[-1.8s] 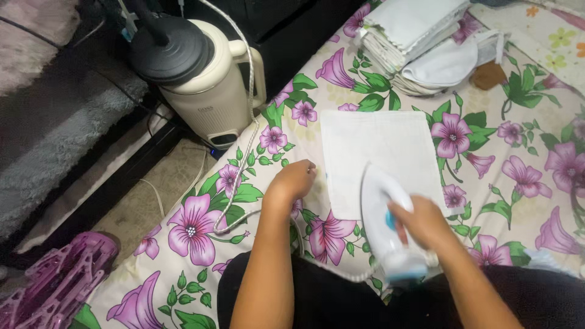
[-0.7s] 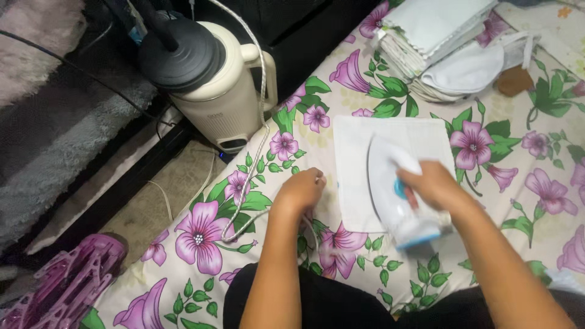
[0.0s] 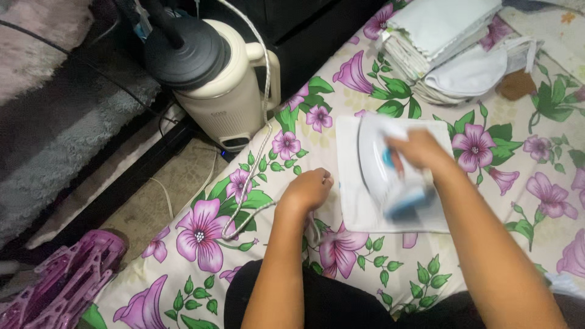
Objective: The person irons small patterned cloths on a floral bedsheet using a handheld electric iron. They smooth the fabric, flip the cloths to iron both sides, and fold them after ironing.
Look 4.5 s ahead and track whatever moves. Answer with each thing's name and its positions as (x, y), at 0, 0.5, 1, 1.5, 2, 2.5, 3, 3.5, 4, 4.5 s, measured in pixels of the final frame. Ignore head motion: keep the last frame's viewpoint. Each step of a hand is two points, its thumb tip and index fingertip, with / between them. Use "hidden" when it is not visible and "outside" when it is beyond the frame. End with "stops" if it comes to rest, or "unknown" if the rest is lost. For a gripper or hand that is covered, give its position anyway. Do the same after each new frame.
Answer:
white and blue electric iron: (389, 164) (384, 178) (369, 174) (405, 196) (427, 187) (417, 169) (416, 169) (417, 163) (432, 159) (441, 160)
left hand: (329, 180)/(325, 177) (327, 178)/(323, 175) (326, 177)/(322, 177) (327, 177)/(320, 176) (329, 179)/(322, 175) (328, 180)/(320, 176) (329, 178)/(320, 175) (367, 206)/(359, 199) (366, 203)/(356, 200) (369, 221)/(344, 218)
right hand: (387, 141)/(399, 161) (383, 159)/(390, 174) (366, 156)/(374, 169) (403, 174)/(409, 188) (428, 168)/(436, 189) (417, 148)/(424, 164) (414, 148)/(424, 168) (418, 143)/(424, 155) (435, 137)/(438, 148) (446, 135)/(447, 145)

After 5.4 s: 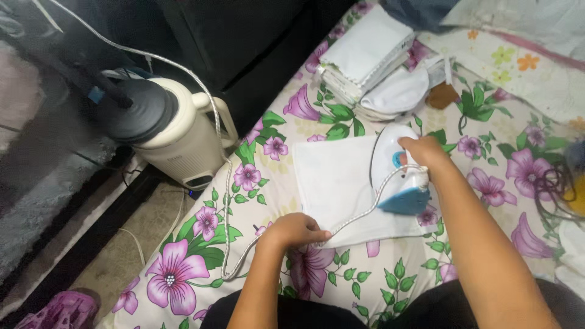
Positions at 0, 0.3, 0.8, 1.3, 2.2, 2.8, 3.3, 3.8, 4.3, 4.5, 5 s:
white and blue electric iron: (399, 166) (390, 193) (385, 211) (359, 225) (329, 218) (364, 233) (386, 229) (400, 228) (409, 232) (412, 229) (422, 218)
left hand: (329, 238)/(314, 238) (325, 239)/(310, 251) (299, 234)/(290, 238) (288, 240)/(280, 241) (289, 228)/(280, 234) (319, 225)/(317, 211) (324, 244)/(319, 194) (322, 246)/(317, 196) (324, 246)/(315, 194) (324, 245)/(313, 194) (325, 243)/(310, 191)
right hand: (401, 143)/(404, 151) (391, 178)/(399, 188) (381, 193)/(392, 206) (352, 211)/(359, 218) (319, 201)/(327, 213) (362, 215)/(367, 225) (387, 207)/(392, 224) (403, 206)/(405, 219) (416, 209)/(417, 215) (419, 205)/(420, 220) (433, 194)/(433, 203)

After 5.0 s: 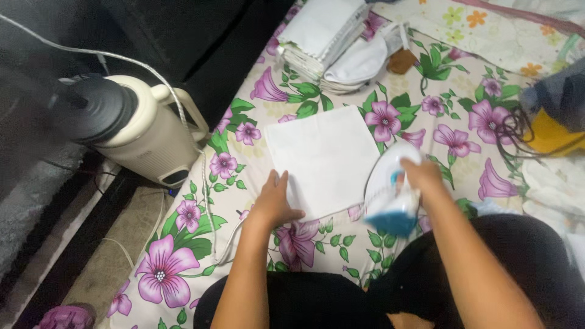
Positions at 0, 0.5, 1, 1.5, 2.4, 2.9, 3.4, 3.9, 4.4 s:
white and blue electric iron: (394, 186) (403, 181) (395, 177) (386, 155) (318, 203) (317, 187) (337, 144) (381, 172) (386, 189)
left hand: (302, 219)/(284, 172) (301, 216)/(280, 172) (299, 216)/(274, 168) (296, 215)/(272, 168) (258, 197)/(258, 167) (260, 189)/(259, 170) (274, 190)/(264, 175) (279, 199)/(272, 204) (267, 221)/(268, 217)
right hand: (401, 161)/(402, 169) (410, 155)/(410, 166) (397, 157)/(400, 166) (383, 135)/(388, 146) (312, 187)/(321, 197) (312, 171)/(322, 181) (331, 126)/(342, 133) (380, 154)/(387, 167) (386, 169)/(390, 180)

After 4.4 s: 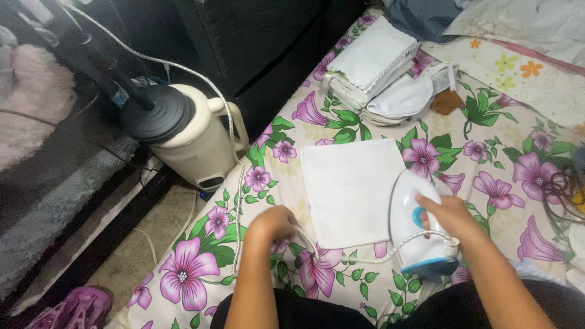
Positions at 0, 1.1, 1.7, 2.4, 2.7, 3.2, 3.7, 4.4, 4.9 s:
white and blue electric iron: (419, 220) (309, 95) (309, 89) stops
white cloth with colorful dinosaur print: (356, 192) (356, 192) (356, 192) (346, 190) (343, 188) (337, 192) (338, 192) (337, 192) (341, 203)
left hand: (294, 234)/(294, 230) (223, 194)/(210, 182) (334, 211)/(331, 208) (340, 194)/(341, 204) (336, 207)/(333, 201) (333, 201)/(333, 177) (316, 198)/(312, 165) (318, 195)/(307, 176) (329, 230)/(325, 228)
right hand: (419, 200)/(422, 211) (315, 130)/(317, 111) (410, 194)/(427, 185) (360, 242)/(344, 234) (354, 246)/(355, 221) (347, 245)/(341, 229) (342, 245)/(335, 231) (366, 230)/(375, 218) (372, 236)/(387, 228)

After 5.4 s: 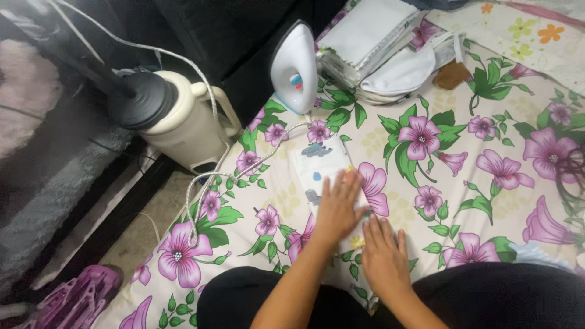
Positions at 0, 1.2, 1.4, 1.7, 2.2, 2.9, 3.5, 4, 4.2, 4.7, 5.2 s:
white and blue electric iron: (294, 70) (318, 96) (356, 199) (343, 224) (353, 238) (346, 226) (335, 206) (343, 170) (371, 215) (354, 167) (342, 202)
white cloth with colorful dinosaur print: (334, 190) (330, 197) (330, 197) (330, 197) (330, 197) (330, 197) (330, 197) (330, 200) (323, 194) (328, 198) (305, 202)
left hand: (368, 206)/(358, 176) (270, 191)/(263, 210) (297, 235)/(285, 240) (284, 215)/(283, 218) (280, 206)/(283, 210) (285, 201)/(283, 206) (287, 194)/(286, 191) (312, 218)/(304, 173) (312, 218)/(303, 173) (311, 218)/(304, 172) (269, 174)/(262, 148)
right hand: (365, 250)/(366, 221) (330, 104)/(329, 105) (363, 192)/(366, 196) (343, 213)/(354, 222) (352, 227)/(361, 230) (343, 211)/(354, 219) (330, 191)/(340, 188) (339, 152)/(351, 164) (372, 201)/(382, 212) (351, 145)/(360, 155) (337, 187)/(352, 193)

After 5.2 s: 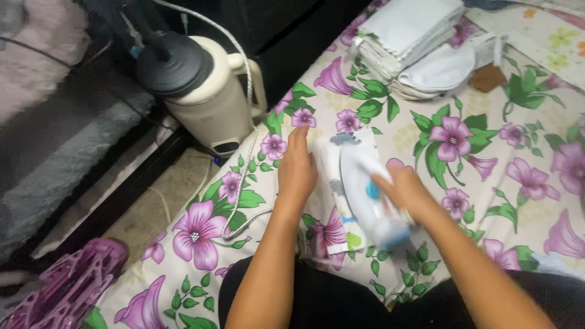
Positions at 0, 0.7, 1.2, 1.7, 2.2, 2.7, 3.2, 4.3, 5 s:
white and blue electric iron: (373, 194) (369, 226) (370, 221) (378, 152) (418, 213) (353, 51) (339, 70) (333, 76) (333, 76)
white cloth with colorful dinosaur print: (353, 189) (353, 189) (353, 189) (353, 189) (353, 189) (353, 189) (353, 189) (449, 177) outside
left hand: (308, 156)/(306, 127) (301, 150)/(302, 125) (301, 150)/(301, 126) (320, 155)/(316, 141) (357, 254)/(347, 246) (272, 172)/(269, 165) (285, 172)/(273, 163) (307, 146)/(309, 141) (281, 138)/(282, 136)
right hand: (373, 178)/(385, 185) (370, 210)/(378, 224) (369, 204)/(378, 214) (379, 126)/(384, 143) (426, 195)/(431, 213) (340, 95)/(348, 68) (326, 111)/(335, 85) (435, 176)/(429, 162) (435, 29)/(445, 9)

